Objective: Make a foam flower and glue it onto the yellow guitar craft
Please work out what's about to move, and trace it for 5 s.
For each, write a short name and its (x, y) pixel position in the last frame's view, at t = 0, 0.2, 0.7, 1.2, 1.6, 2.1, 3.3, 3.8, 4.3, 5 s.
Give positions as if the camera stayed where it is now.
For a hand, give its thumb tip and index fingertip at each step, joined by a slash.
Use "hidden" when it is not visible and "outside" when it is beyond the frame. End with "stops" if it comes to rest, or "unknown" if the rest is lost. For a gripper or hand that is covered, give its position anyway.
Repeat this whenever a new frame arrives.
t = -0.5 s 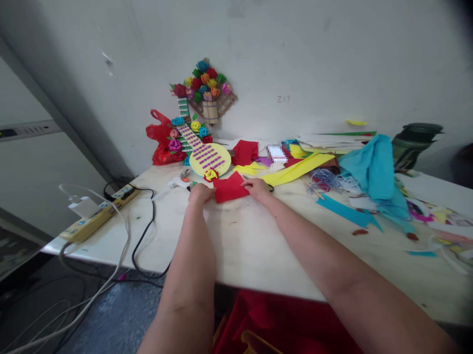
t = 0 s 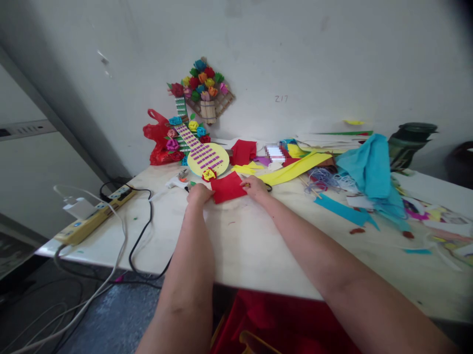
black-handled scissors: (267, 187) (267, 187) (267, 187) (252, 180) (254, 183) (254, 180) (269, 196) (261, 197) (256, 194) (255, 194)
right hand: (244, 187)/(240, 186) (244, 188)/(240, 185) (244, 187)/(240, 187) (253, 180)/(248, 179) (258, 190)/(259, 184) (257, 186)/(258, 182) (264, 193)/(270, 203) (253, 189)/(259, 203) (252, 188)/(256, 201) (251, 187)/(255, 201)

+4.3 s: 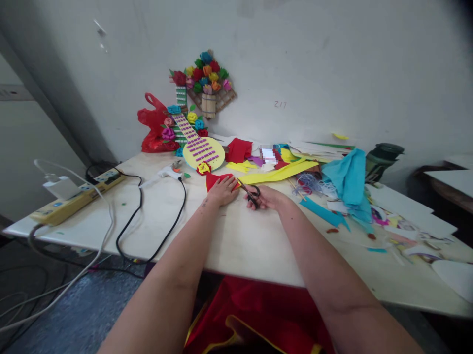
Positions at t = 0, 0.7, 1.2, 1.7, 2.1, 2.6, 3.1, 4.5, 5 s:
right hand: (246, 185)/(247, 198) (245, 184)/(247, 197) (245, 184)/(246, 198) (244, 183)/(245, 197) (244, 182)/(245, 198) (242, 182)/(244, 198) (239, 184)/(245, 196) (235, 184)/(244, 192) (235, 187)/(247, 194)

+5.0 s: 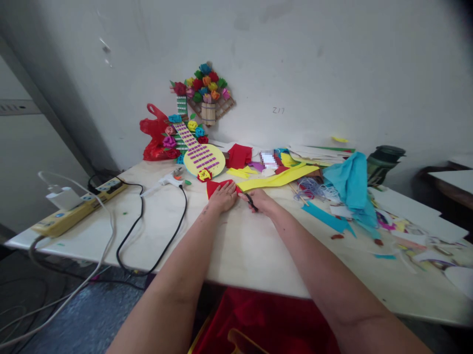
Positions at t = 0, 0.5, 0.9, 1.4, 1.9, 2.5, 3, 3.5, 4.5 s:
red crepe paper rectangle: (218, 187) (218, 187) (218, 187) (218, 187) (218, 187) (218, 187) (221, 191) (219, 191) (233, 186)
black-handled scissors: (246, 196) (246, 195) (246, 195) (245, 194) (244, 194) (246, 192) (254, 189) (263, 189) (273, 198)
right hand: (236, 193)/(248, 200) (234, 191)/(244, 197) (234, 192)/(246, 198) (233, 192)/(244, 196) (232, 192)/(242, 193) (236, 191)/(245, 193) (246, 188)/(251, 194) (262, 195)/(265, 192) (244, 186)/(253, 193)

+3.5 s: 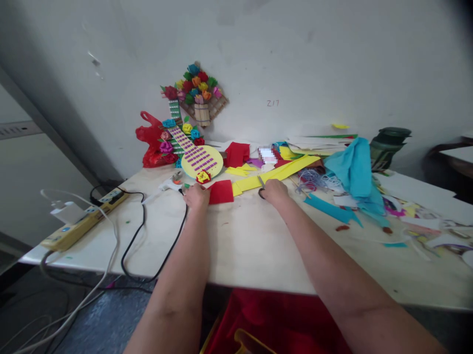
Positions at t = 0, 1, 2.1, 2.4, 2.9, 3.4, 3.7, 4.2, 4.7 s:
red crepe paper rectangle: (220, 192) (231, 186) (230, 186) (229, 187) (249, 175) (242, 200) (244, 210) (239, 206) (237, 209)
folded yellow crepe paper sheet: hidden (212, 200) (210, 198) (218, 195) (227, 192) (222, 183) (225, 179) (228, 181) (242, 183)
black-handled scissors: (262, 186) (273, 194) (273, 194) (273, 194) (273, 194) (273, 194) (273, 194) (273, 194) hidden
left hand: (210, 188)/(204, 190) (220, 179)/(216, 182) (213, 174)/(211, 183) (214, 172)/(213, 180) (226, 194)/(215, 190) (216, 182)/(210, 180) (216, 177)/(213, 180) (219, 179)/(216, 179) (233, 183)/(235, 182)
right hand: (263, 192)/(266, 189) (243, 185)/(253, 190) (243, 183)/(248, 191) (241, 183)/(246, 190) (262, 174)/(264, 176) (249, 188)/(248, 187) (245, 191)/(246, 192) (247, 193)/(250, 194) (245, 179)/(246, 180)

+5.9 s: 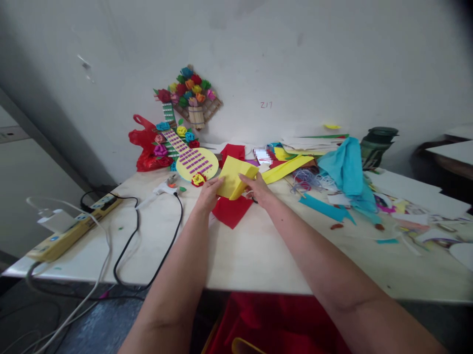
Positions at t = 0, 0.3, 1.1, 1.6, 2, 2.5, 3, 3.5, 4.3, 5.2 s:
red crepe paper rectangle: (231, 209) (231, 209) (231, 209) (231, 209) (231, 209) (231, 209) (231, 209) (227, 214) (209, 188) (224, 185)
folded yellow crepe paper sheet: (236, 178) (239, 180) (239, 187) (243, 187) (248, 189) (252, 189) (255, 189) (257, 196) (264, 197) (264, 197)
left hand: (224, 179)/(227, 180) (223, 179)/(226, 179) (219, 184)/(217, 185) (225, 187)/(221, 188) (223, 188)/(220, 189) (224, 190)/(220, 191) (226, 191)/(222, 193) (223, 198)/(213, 196) (201, 182)/(194, 186) (219, 179)/(210, 185)
right hand: (240, 175)/(247, 172) (247, 180)/(248, 175) (256, 180)/(258, 175) (252, 182)/(264, 168) (270, 182)/(271, 169) (286, 175)/(287, 173) (291, 174)/(290, 176) (250, 182)/(248, 176) (235, 202)/(233, 191) (240, 181)/(246, 173)

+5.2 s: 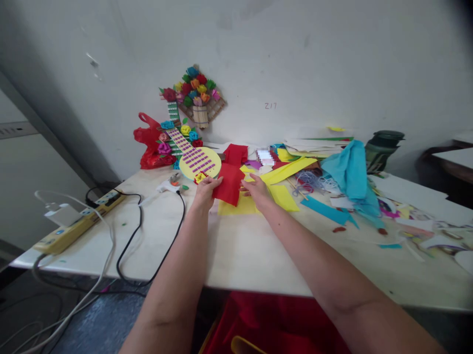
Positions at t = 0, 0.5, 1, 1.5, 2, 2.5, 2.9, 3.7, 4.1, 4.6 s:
red crepe paper rectangle: (228, 184) (235, 182) (235, 200) stops
left hand: (222, 179)/(213, 184) (225, 181)/(217, 186) (224, 201)/(218, 199) (226, 202)/(219, 202) stops
right hand: (242, 181)/(249, 174) (245, 181)/(253, 170) (247, 193)/(243, 185) (246, 197)/(242, 188) stops

